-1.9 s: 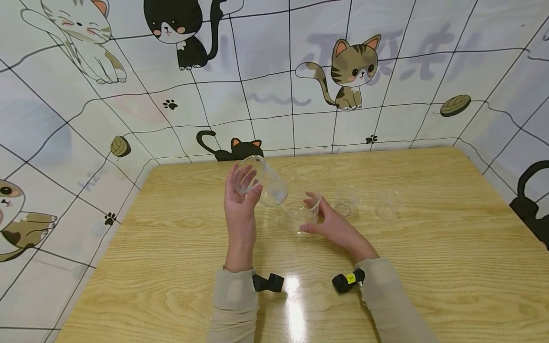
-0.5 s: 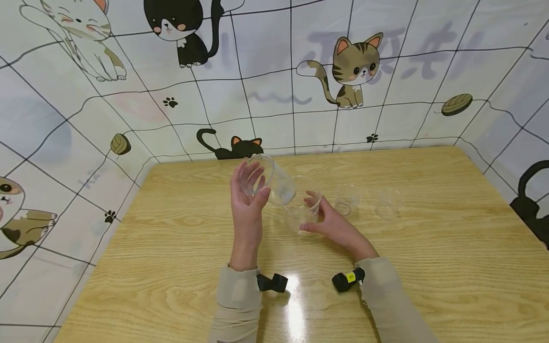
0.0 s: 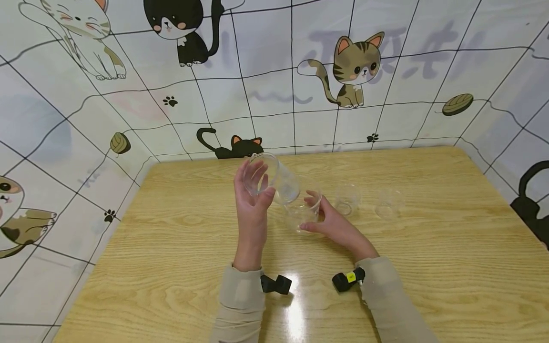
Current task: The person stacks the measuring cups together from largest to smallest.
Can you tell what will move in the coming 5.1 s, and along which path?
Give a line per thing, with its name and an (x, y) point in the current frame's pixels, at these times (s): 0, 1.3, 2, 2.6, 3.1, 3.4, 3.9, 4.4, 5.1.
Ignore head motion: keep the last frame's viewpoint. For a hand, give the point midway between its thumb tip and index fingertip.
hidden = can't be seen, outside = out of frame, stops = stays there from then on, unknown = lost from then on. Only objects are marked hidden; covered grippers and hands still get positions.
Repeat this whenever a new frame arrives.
medium-large clear measuring cup: (273, 180) (290, 187) (291, 187) stops
left hand: (264, 173) (285, 178) (286, 177) stops

